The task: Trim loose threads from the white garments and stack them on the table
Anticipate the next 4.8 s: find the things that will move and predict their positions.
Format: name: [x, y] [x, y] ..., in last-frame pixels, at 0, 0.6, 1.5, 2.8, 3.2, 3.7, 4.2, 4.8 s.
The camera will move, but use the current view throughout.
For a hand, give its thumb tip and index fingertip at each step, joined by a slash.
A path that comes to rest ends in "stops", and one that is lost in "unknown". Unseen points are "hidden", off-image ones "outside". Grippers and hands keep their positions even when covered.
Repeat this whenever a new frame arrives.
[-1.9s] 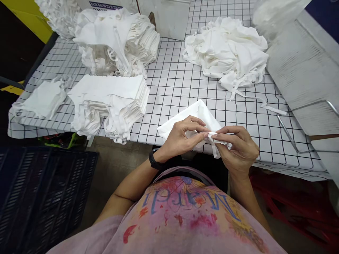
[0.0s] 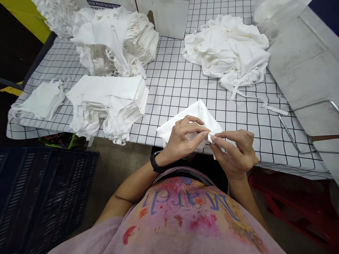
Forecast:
left hand: [210, 133]/[212, 136] [212, 133]/[213, 136] [209, 132]/[211, 135] [209, 132]/[209, 135] [208, 131]/[209, 133] [208, 129]/[207, 135] [209, 133]/[206, 136] [212, 133]/[204, 135]
right hand: [212, 137]/[211, 140] [213, 137]/[216, 136] [212, 135]/[218, 128] [213, 133]/[216, 130] [214, 131]/[214, 129] [212, 130]/[211, 127] [212, 128]/[212, 125] [210, 130]/[212, 126]

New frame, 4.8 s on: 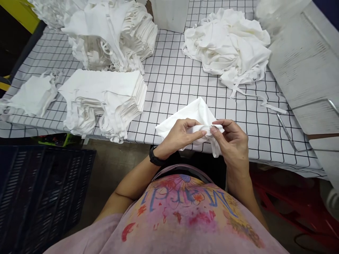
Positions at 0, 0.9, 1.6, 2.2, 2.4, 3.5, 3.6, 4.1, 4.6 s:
white strappy crop top: [195, 117] [199, 126] [201, 125] [197, 121] stops
left hand: [213, 131]/[204, 133] [178, 130]/[173, 129] [188, 126]/[189, 127] [189, 131]/[191, 127] [195, 131]/[194, 129] [198, 133]/[197, 132] [197, 132]/[197, 133] [196, 129]/[194, 132] [189, 116]/[187, 119]
right hand: [210, 128]/[213, 124] [233, 119]/[239, 116] [231, 124]/[235, 111] [198, 128]/[196, 128] [200, 129]/[198, 128] [199, 131]/[198, 131] [199, 132]/[198, 132] [199, 131]/[198, 132] [190, 134]/[189, 132]

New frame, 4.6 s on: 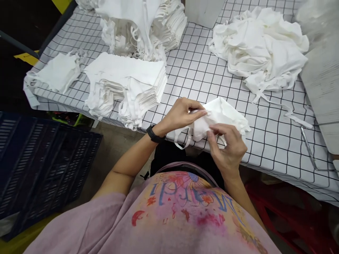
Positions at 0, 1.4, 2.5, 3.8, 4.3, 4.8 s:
white strappy crop top: [217, 119] [210, 115] [215, 111] stops
left hand: [212, 113]/[206, 116] [181, 95]/[189, 95] [198, 117]/[188, 106] [198, 105]/[195, 107] [206, 113]/[199, 115] [209, 117]/[202, 122]
right hand: [209, 131]/[208, 129] [213, 131]/[215, 129] [219, 115]/[222, 116] [209, 130]/[211, 126] [205, 123]/[206, 122] [207, 124]/[209, 122]

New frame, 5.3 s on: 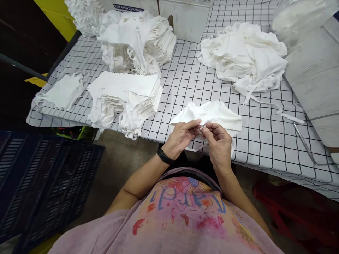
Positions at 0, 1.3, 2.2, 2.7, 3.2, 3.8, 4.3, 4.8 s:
left hand: [202, 120]/[198, 125] [206, 131]/[206, 123] [206, 126]/[206, 130] [208, 131]/[208, 129] [206, 127]/[205, 128] [204, 132]/[206, 131] [202, 131]/[205, 132] [201, 131]/[205, 132]
right hand: [202, 127]/[204, 126] [211, 124]/[212, 124] [210, 125]/[212, 125] [212, 125]/[213, 125] [208, 130]/[208, 129] stops

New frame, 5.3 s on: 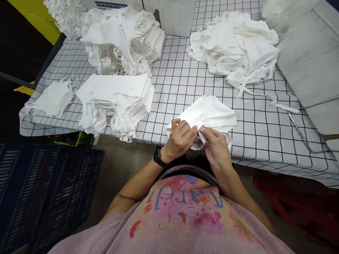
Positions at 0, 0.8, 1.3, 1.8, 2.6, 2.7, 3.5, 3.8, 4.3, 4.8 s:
white strappy crop top: [206, 116] [205, 118] [204, 120] [202, 118] [199, 120] [199, 120] [206, 119] [203, 117] [197, 117] [201, 119]
left hand: [196, 131]/[198, 129] [190, 132]/[195, 131] [184, 131]/[190, 129] [175, 122]/[178, 120] [160, 115]/[165, 111] [162, 118]/[167, 116] [194, 113]/[194, 113] [186, 111]/[185, 113] [178, 100]/[179, 102] [186, 114]/[182, 112]
right hand: [199, 127]/[201, 131] [198, 136]/[199, 139] [198, 132]/[199, 136] [211, 124]/[212, 126] [230, 134]/[230, 126] [227, 139]/[225, 137] [226, 98]/[225, 100] [229, 94]/[228, 95] [214, 106]/[213, 105] [224, 102]/[224, 105]

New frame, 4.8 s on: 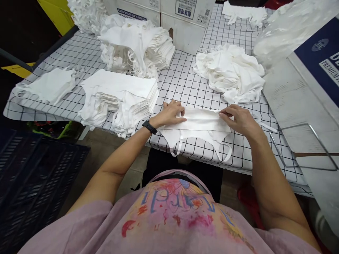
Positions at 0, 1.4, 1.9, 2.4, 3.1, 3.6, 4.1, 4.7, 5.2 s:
left hand: [186, 120]/[182, 118] [187, 120]/[182, 119] [192, 121]/[187, 120] [185, 127]/[181, 124] [175, 127]/[178, 126] [168, 129]/[167, 129] [166, 119]/[169, 123] [163, 126]/[166, 129] [168, 131]/[165, 133]
right hand: [220, 115]/[219, 117] [216, 122]/[217, 121] [198, 123]/[195, 114] [206, 125]/[210, 126] [219, 129]/[220, 131] [220, 123]/[220, 127] [214, 125]/[215, 130] [221, 124]/[220, 126] [214, 127]/[216, 124]

